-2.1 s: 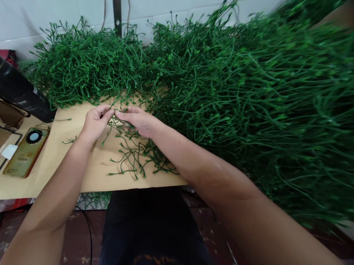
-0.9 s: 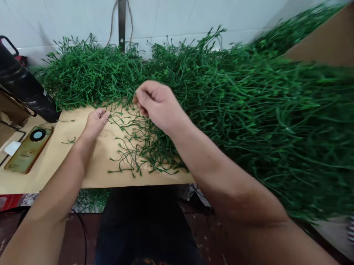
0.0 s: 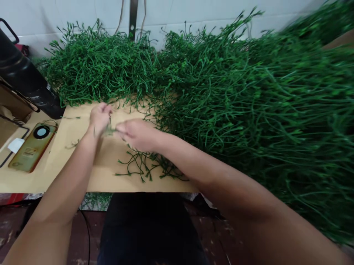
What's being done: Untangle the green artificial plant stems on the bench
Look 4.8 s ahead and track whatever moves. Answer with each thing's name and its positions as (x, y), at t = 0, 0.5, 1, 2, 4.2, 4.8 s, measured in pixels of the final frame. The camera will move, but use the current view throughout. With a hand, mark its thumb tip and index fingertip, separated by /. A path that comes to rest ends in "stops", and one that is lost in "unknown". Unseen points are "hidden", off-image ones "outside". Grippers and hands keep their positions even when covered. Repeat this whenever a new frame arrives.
small tangle of green artificial stems: (109, 130) (117, 112) (111, 113) (115, 114) hidden hidden
left hand: (106, 105)/(106, 110) (114, 98)/(110, 108) (113, 100)/(109, 105) (118, 104)/(112, 110) (7, 178)/(11, 173) (47, 125)/(45, 124)
right hand: (115, 141)/(120, 145) (126, 109)/(126, 117) (113, 117)/(115, 120) (117, 116)/(116, 120) (169, 170)/(161, 154) (137, 166)/(130, 156)

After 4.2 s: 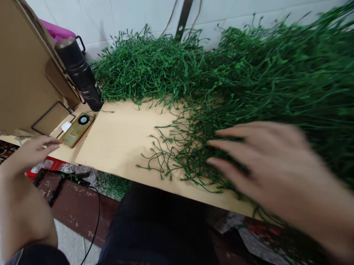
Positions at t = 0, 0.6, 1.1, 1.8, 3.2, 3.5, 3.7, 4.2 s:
tangled bunch of green artificial stems: hidden hidden hidden hidden hidden hidden (173, 83) (157, 86)
left hand: (62, 144)/(64, 142) (89, 112)/(88, 112) (106, 109)/(105, 106) (309, 50)/(304, 50) unknown
right hand: (194, 169)/(189, 153) (159, 161)/(154, 151) (159, 159)/(153, 150) (157, 158)/(152, 151) (157, 157)/(153, 149) (157, 157)/(154, 150) (157, 157)/(153, 150) (159, 153)/(157, 144)

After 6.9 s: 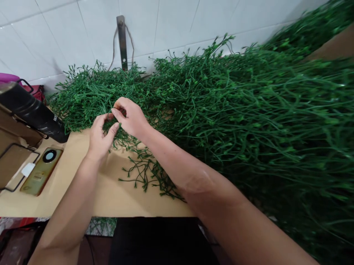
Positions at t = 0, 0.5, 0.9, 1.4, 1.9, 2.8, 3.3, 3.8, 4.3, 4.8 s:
tangled bunch of green artificial stems: (113, 122) (111, 124) (113, 127) (115, 127) (116, 125) (115, 126) (114, 124) (119, 117) (127, 119) (124, 118)
green artificial plant stem: hidden hidden hidden hidden hidden (120, 123) (179, 110) hidden hidden hidden
left hand: (114, 123)/(111, 117) (107, 121)/(108, 122) (97, 117)/(102, 118) (105, 119)/(112, 124) (115, 128)/(114, 126) (116, 129)/(115, 134) (111, 133)/(113, 134) (125, 134)/(124, 118) (134, 135)/(142, 118) (129, 124)/(138, 123)
right hand: (114, 110)/(115, 114) (108, 113)/(112, 115) (113, 113)/(124, 120) (112, 111)/(124, 120) (116, 110)/(127, 120) (114, 118)/(127, 124) (171, 70)/(198, 94) (287, 93)/(266, 85) (140, 136)/(139, 126) (146, 126)/(145, 126)

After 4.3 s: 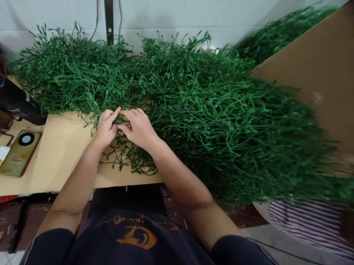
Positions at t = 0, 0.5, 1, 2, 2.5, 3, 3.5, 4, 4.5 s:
tangled bunch of green artificial stems: (110, 107) (107, 107) (109, 108) (108, 109) (107, 108) (101, 107) (105, 107) stops
green artificial plant stem: (120, 119) (120, 117) (122, 122) (119, 123) (123, 124) (138, 130) hidden hidden hidden
left hand: (115, 123)/(123, 107) (111, 114)/(119, 113) (118, 119)/(118, 123) (115, 117)/(114, 123) (117, 117)/(116, 123) (107, 114)/(108, 120) (118, 117)/(119, 122) stops
right hand: (120, 125)/(119, 116) (126, 118)/(125, 117) (124, 120)/(129, 117) (121, 125)/(122, 131) (130, 124)/(130, 133) (160, 134)/(156, 147) (131, 125)/(137, 106) (122, 122)/(126, 119) (116, 123)/(121, 121)

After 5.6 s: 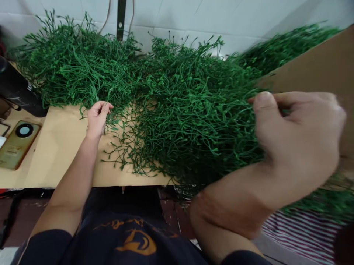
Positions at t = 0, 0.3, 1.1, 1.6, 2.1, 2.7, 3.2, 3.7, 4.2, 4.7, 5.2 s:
green artificial plant stem: hidden hidden (122, 120) (123, 117) (123, 118) (117, 121) (117, 122) (117, 123) (118, 124) (132, 138) hidden
left hand: (111, 101)/(110, 108) (117, 107)/(117, 112) (120, 109)/(120, 114) (119, 115)/(121, 114) (117, 116)/(121, 117) (112, 110)/(114, 114) (114, 111)/(117, 115) (116, 111)/(117, 116) (114, 111)/(114, 117) (112, 112)/(112, 118) (112, 109)/(114, 114)
right hand: (261, 108)/(242, 110) (120, 119)/(127, 107) (114, 119)/(117, 124) (126, 112)/(125, 116) (129, 111)/(133, 121) (120, 123)/(123, 127) (117, 124)/(122, 126) (118, 127)/(124, 136) (123, 127)/(130, 136) (140, 139)/(146, 154) (234, 112)/(278, 78)

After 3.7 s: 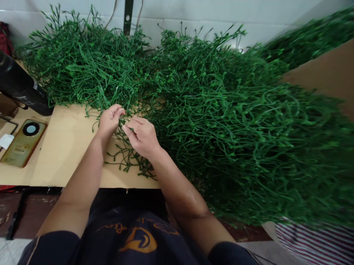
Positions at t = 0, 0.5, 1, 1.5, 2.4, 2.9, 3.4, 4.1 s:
green artificial plant stem: (122, 122) (123, 124) (138, 141) hidden hidden hidden hidden hidden
green artificial plant stem: hidden hidden hidden hidden (122, 122) (130, 124) (134, 119) (131, 116)
left hand: (121, 110)/(122, 115) (119, 109)/(119, 116) (117, 111)/(116, 117) (117, 108)/(119, 113) (117, 107)/(117, 113) (117, 102)/(117, 111) (131, 118)/(127, 116) (133, 123)/(127, 126)
right hand: (123, 127)/(129, 136) (129, 127)/(135, 137) (147, 141)/(153, 158) (260, 113)/(322, 71) (121, 131)/(126, 138) (145, 118)/(147, 131) (141, 117)/(143, 124) (132, 116)/(131, 113)

